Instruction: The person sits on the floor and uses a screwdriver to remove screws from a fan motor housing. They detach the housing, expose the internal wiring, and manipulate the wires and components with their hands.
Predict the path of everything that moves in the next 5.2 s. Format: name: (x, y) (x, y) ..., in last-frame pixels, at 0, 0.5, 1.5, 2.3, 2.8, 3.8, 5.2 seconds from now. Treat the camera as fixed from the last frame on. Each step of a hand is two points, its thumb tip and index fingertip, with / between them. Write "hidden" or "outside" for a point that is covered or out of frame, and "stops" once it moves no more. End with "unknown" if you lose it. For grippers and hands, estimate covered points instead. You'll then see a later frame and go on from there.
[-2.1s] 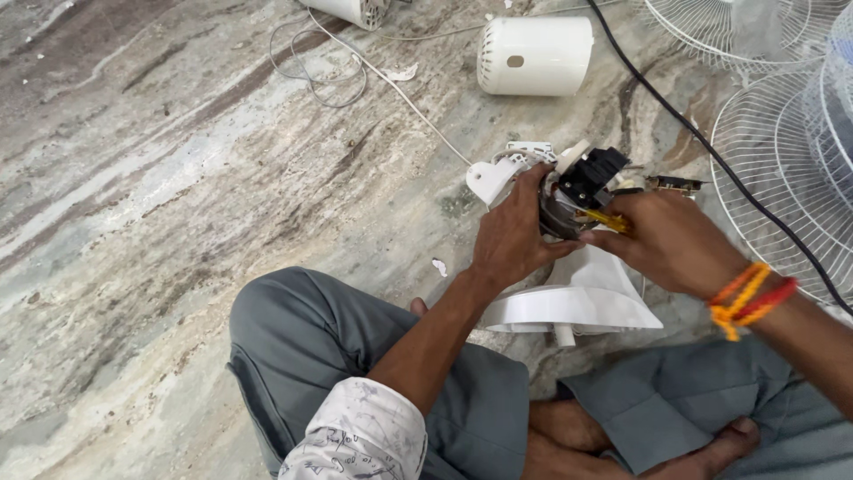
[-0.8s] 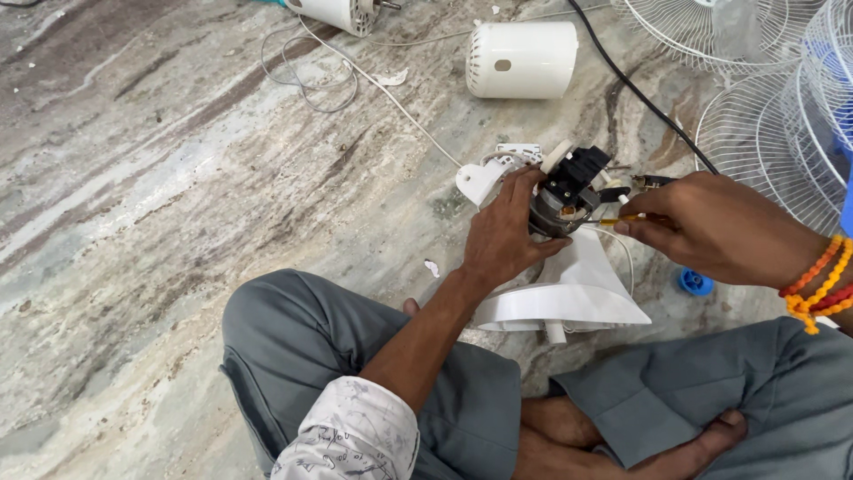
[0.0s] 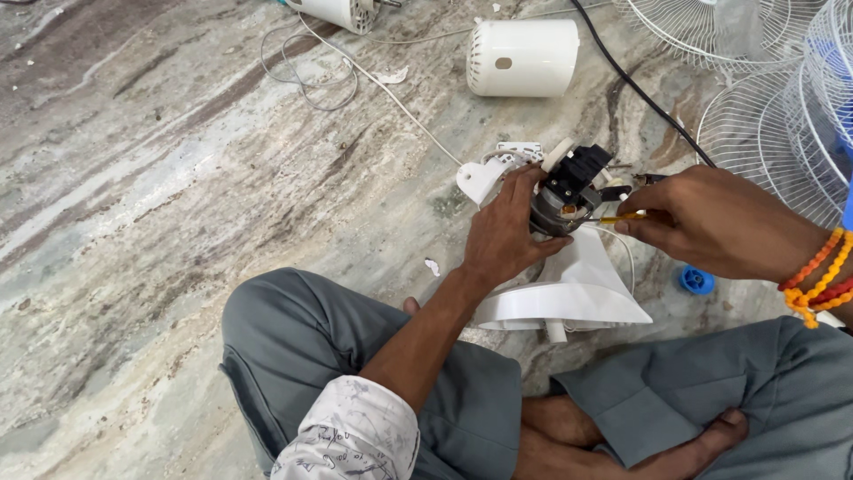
yellow-handled screwdriver: (618, 219) (613, 213) (604, 214) (602, 222) (603, 221) (599, 219) (595, 217)
right hand: (621, 235)/(626, 223) (613, 230)/(617, 220) (615, 219)/(637, 222) (610, 233)/(615, 216) (614, 224)/(643, 220) (607, 216)/(644, 221) (595, 218)/(643, 218)

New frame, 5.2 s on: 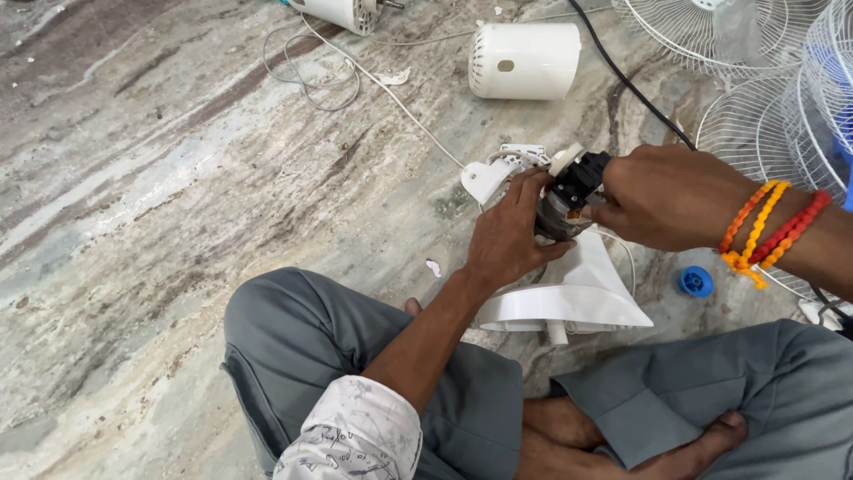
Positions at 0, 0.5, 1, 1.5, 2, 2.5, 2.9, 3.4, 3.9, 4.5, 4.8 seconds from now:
right hand: (597, 218)/(645, 219) (611, 219)/(641, 220) (599, 220)/(633, 217) (599, 225)/(618, 211) (611, 215)/(638, 210) (612, 217)/(638, 217) (614, 213)/(634, 214) (609, 223)/(624, 207) (603, 211)/(641, 211) (608, 219)/(626, 208) (618, 216)/(634, 211)

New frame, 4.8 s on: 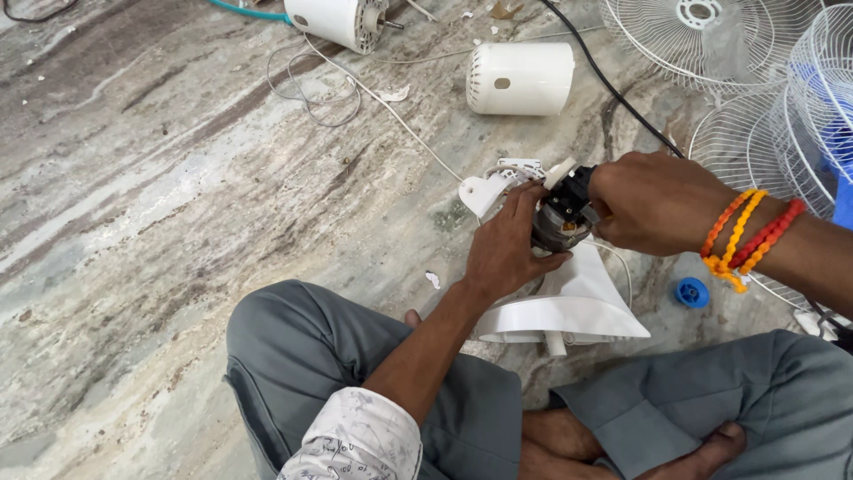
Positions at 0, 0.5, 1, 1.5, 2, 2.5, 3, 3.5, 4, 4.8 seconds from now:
yellow-handled screwdriver: (597, 224) (592, 225) (596, 223) (602, 219) (591, 225) (597, 222) (603, 218) (596, 223) (601, 217) (570, 220)
right hand: (608, 230)/(624, 225) (599, 227)/(631, 223) (605, 229)/(625, 225) (597, 233)/(610, 223) (596, 228)/(629, 226) (605, 227)/(614, 222) (598, 230)/(607, 217) (601, 230)/(618, 224) (605, 243)/(616, 221) (576, 240)/(590, 239)

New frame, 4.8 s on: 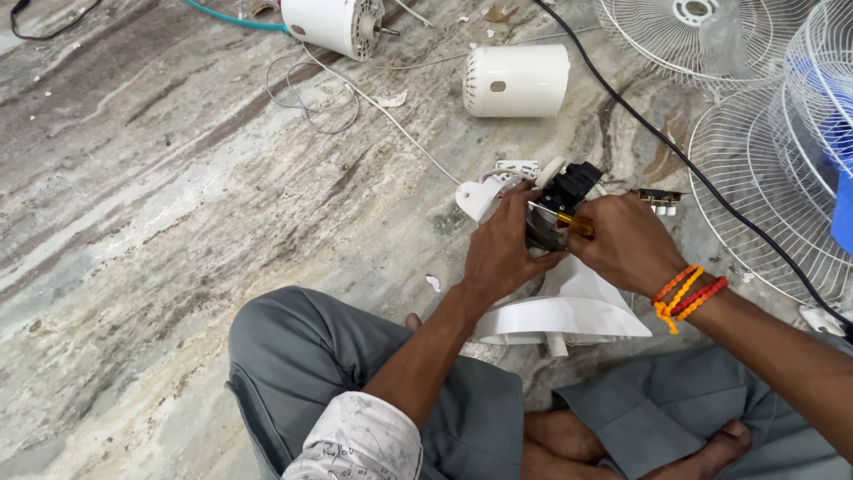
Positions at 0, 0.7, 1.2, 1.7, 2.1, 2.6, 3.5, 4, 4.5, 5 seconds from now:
yellow-handled screwdriver: (565, 219) (564, 213) (566, 208) (582, 196) (696, 166) (662, 199) (642, 237) (590, 240) (588, 226) (585, 219)
fan motor with black gearbox: (557, 208) (556, 208) (557, 208) (555, 211) (559, 210) (569, 251) (566, 265) (573, 231) (571, 222) (568, 217)
switch board with white buttons: (658, 200) (658, 200) (658, 200) (661, 200) (662, 201) (656, 225) (716, 196) stops
left hand: (565, 254)/(534, 189) (564, 254)/(531, 187) (563, 257)/(529, 189) (563, 258)/(532, 189) (561, 256)/(527, 186) (565, 296)/(539, 209) (556, 308)/(549, 227) (563, 275)/(547, 198) (575, 268)/(546, 193) (578, 260)/(539, 193)
right hand: (571, 239)/(586, 237) (561, 242)/(588, 236) (568, 233)/(587, 227) (574, 218)/(594, 216) (669, 181)/(663, 176) (644, 213)/(644, 209) (602, 237)/(607, 221) (563, 236)/(606, 222) (563, 222)/(607, 215) (561, 220)/(602, 206)

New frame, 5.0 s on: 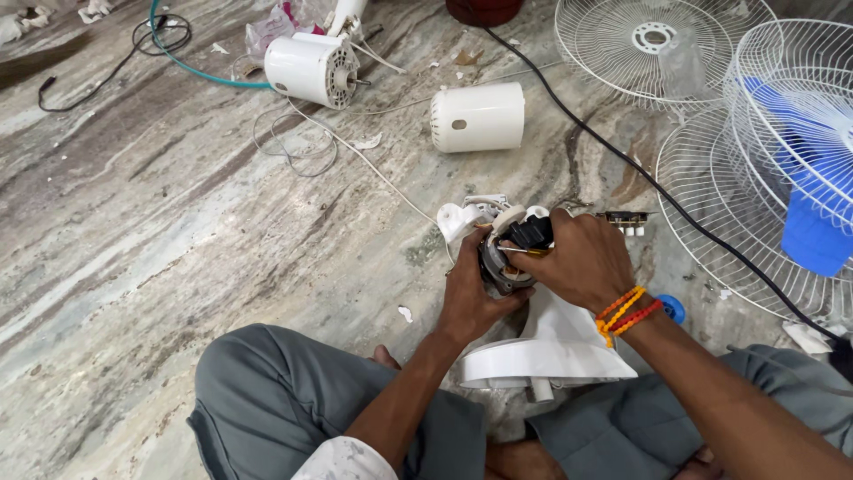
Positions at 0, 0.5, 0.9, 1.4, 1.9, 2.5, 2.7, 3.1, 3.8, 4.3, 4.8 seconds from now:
yellow-handled screwdriver: (530, 251) (529, 247) (597, 233) (593, 248) (597, 267) (590, 258) (589, 258) (583, 258) (555, 252) stops
right hand: (505, 253)/(548, 236) (500, 250)/(549, 238) (562, 224)/(563, 241) (572, 262)/(571, 263) (591, 275)/(603, 273) (585, 259)/(595, 259) (585, 261)/(595, 259) (581, 262)/(593, 260) (560, 252)/(574, 243) (567, 248)/(592, 235) (568, 252)/(589, 242)

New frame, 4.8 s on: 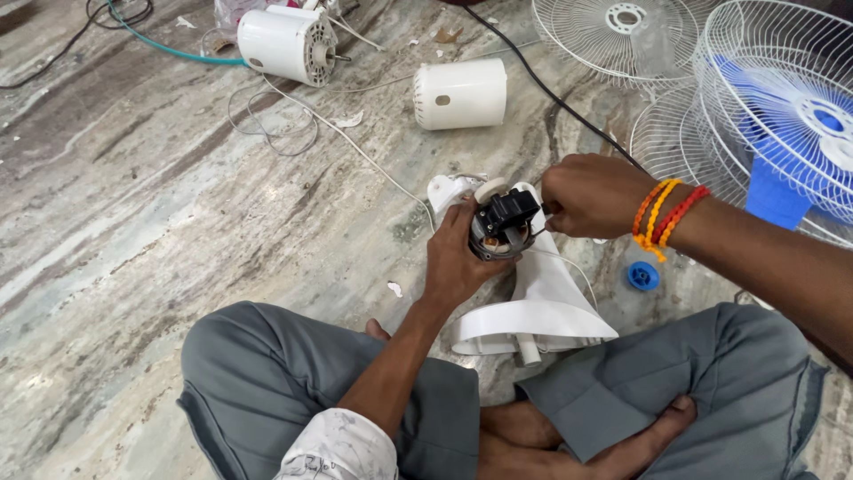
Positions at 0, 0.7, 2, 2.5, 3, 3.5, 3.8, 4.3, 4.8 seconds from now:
yellow-handled screwdriver: (546, 228) (550, 221) (537, 232) (549, 210) (547, 208) (551, 224) (551, 223) (556, 238) hidden
left hand: (517, 260)/(472, 192) (515, 254)/(474, 198) (523, 258)/(482, 198) (517, 247)/(465, 192) (518, 249)/(470, 196) (521, 252)/(479, 195) (521, 252)/(478, 196) (523, 264)/(497, 196) (518, 257)/(481, 198)
right hand: (554, 227)/(573, 217) (557, 225)/(568, 218) (563, 228)/(568, 221) (549, 216)/(558, 212) (558, 215)/(571, 214) (557, 223)/(583, 202) (567, 223)/(581, 213) (584, 240)/(593, 237) (564, 226)/(576, 225)

